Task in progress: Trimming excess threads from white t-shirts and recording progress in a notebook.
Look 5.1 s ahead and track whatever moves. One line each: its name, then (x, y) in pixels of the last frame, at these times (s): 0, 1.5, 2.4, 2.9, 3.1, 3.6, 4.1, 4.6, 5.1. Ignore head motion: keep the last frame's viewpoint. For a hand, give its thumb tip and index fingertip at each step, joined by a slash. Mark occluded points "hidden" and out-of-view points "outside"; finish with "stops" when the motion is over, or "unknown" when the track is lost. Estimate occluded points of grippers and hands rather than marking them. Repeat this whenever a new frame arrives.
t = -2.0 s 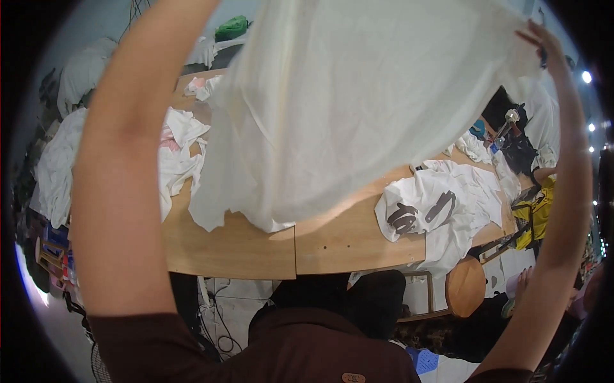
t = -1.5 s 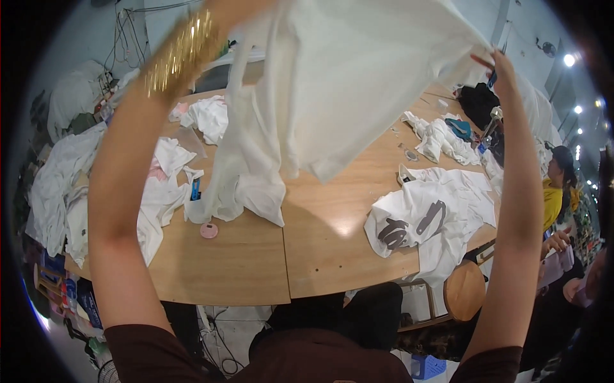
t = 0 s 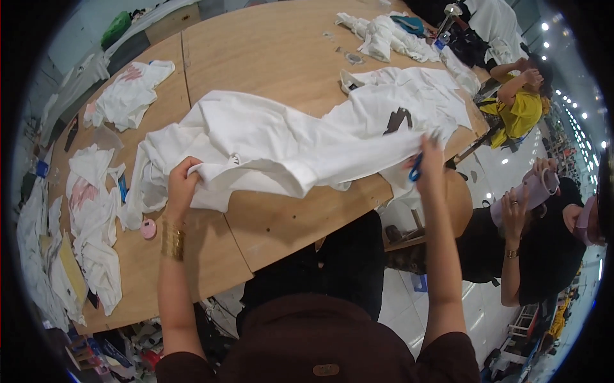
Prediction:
white t-shirt with black script lettering: (264, 148) (280, 170) (257, 173) (242, 166) (225, 170) (226, 172) (224, 172) (233, 165) (287, 168)
blue-handled thread snips: (416, 167) (357, 263) (404, 205) (368, 215) (342, 215) (339, 223) (348, 227) (352, 232) (365, 245)
left hand: (197, 171)/(199, 161) (318, 245)/(322, 237) (284, 260)/(281, 249) (301, 259)/(303, 244) (317, 234)/(321, 221) (325, 228)/(327, 227) (333, 231)/(326, 226) (332, 236)/(330, 233) (330, 240)/(328, 240)
right hand: (423, 133)/(419, 138) (337, 262)/(344, 247) (390, 208)/(392, 213) (350, 222)/(360, 224) (326, 219)/(327, 218) (329, 228)/(338, 225) (331, 231)/(343, 224) (339, 238)/(345, 228) (354, 244)/(355, 233)

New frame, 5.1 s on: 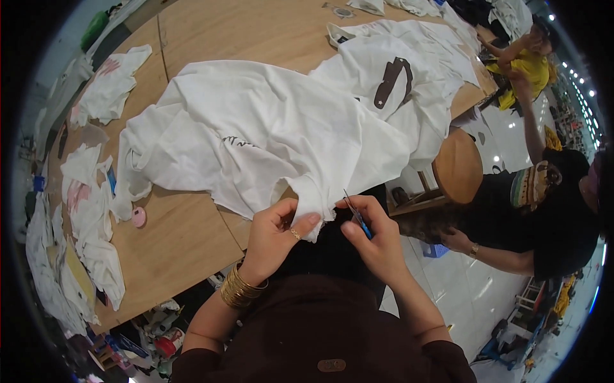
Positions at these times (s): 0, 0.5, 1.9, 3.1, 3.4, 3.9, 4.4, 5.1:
white t-shirt with black script lettering: (259, 134) (264, 132) (270, 132) (268, 132) (268, 132) (272, 131) (290, 116) (285, 127)
blue-handled thread snips: (359, 218) (346, 235) (355, 234) (358, 235) (358, 232) (373, 232) (270, 168) (369, 206)
left hand: (316, 213)/(315, 213) (328, 221)/(323, 225) (337, 222)/(324, 233) (340, 225)/(337, 227) (340, 223)/(337, 225) (326, 210)/(329, 207) (255, 166)/(252, 154) (334, 218)/(325, 219)
right hand: (345, 218)/(346, 203) (351, 237)/(338, 244) (366, 234)/(347, 247) (367, 235)/(353, 244) (368, 232)/(350, 243) (352, 240)/(361, 226) (282, 179)/(287, 152) (345, 218)/(342, 217)

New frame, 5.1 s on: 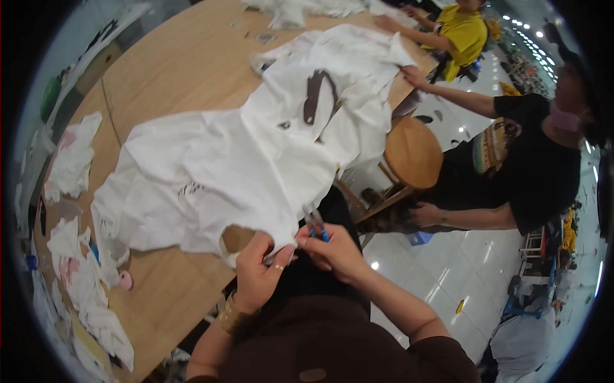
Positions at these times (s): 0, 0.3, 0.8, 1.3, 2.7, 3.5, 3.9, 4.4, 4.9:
white t-shirt with black script lettering: (221, 175) (212, 182) stops
blue-handled thread snips: (318, 226) (323, 242) (312, 253) stops
left hand: (287, 246)/(280, 248) (287, 247)/(276, 252) (290, 252)/(282, 249) (296, 255)/(289, 251) (296, 256)/(289, 253) (297, 256)/(287, 253) (297, 256)/(287, 254) (298, 254)/(288, 253) (302, 255)/(296, 252)
right hand: (297, 244)/(295, 243) (316, 255)/(316, 243) (313, 263)/(314, 254) (319, 254)/(315, 267) (319, 257)/(319, 266) (318, 259)/(322, 262) (320, 255)/(322, 259) (319, 256)/(322, 261) (315, 257)/(321, 256)

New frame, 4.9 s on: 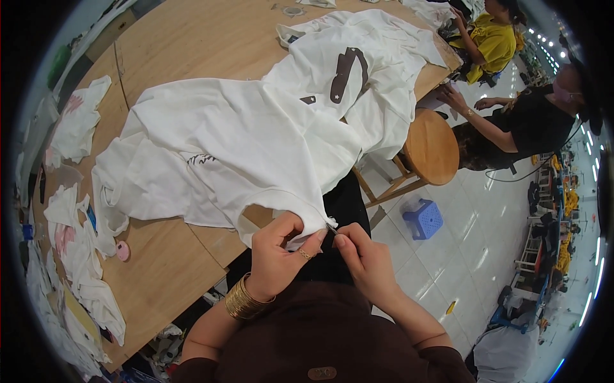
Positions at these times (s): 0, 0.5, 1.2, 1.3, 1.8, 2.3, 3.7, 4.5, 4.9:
blue-handled thread snips: (335, 233) (340, 224) (362, 232) (361, 229) (335, 228) (334, 219) (331, 227) (329, 234) (324, 237)
left hand: (321, 235)/(314, 232) (318, 238)/(310, 236) (322, 235)/(317, 237) (321, 234)/(317, 236) (301, 230)/(301, 220) (297, 220)/(298, 202) (310, 236)/(313, 219) (310, 240)/(307, 226) (312, 240)/(305, 231)
right hand: (334, 239)/(339, 238) (342, 232)/(343, 233) (336, 233)/(342, 225) (335, 233)/(339, 228) (318, 229)/(321, 224) (318, 223)/(318, 222) (336, 231)/(332, 239) (335, 240)/(333, 242) (330, 243)/(330, 245)

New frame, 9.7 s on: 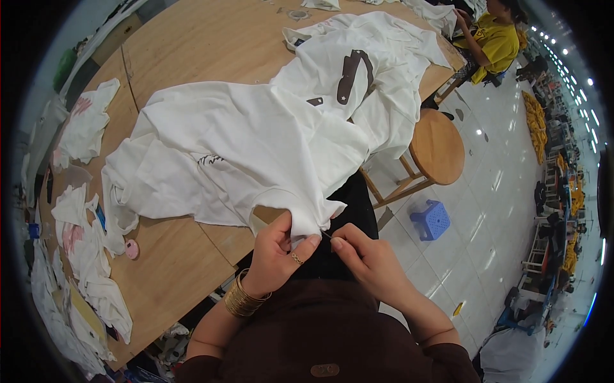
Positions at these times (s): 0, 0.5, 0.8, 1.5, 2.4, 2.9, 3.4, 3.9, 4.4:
blue-handled thread snips: (330, 237) (334, 225) (330, 238) (336, 227) (330, 234) (331, 235) (331, 237) (333, 229) (330, 239)
left hand: (316, 239)/(315, 221) (317, 243)/(317, 225) (316, 242)/(316, 222) (315, 244)/(316, 224) (318, 245)/(317, 230) (319, 242)/(314, 235) (319, 243)/(310, 237) stops

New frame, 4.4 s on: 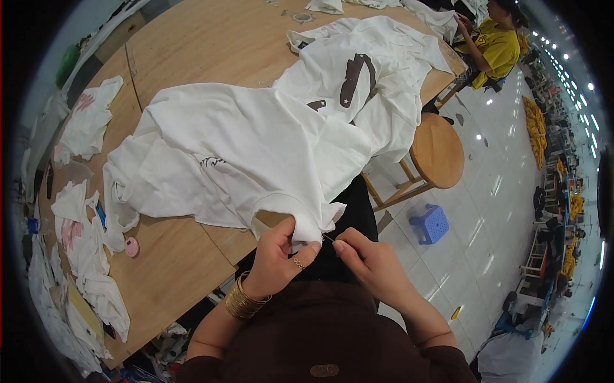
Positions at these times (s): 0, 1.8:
blue-handled thread snips: (331, 239) (355, 238)
left hand: (319, 244)/(312, 237) (315, 241)/(321, 225)
right hand: (338, 247)/(341, 249) (327, 246)/(339, 221)

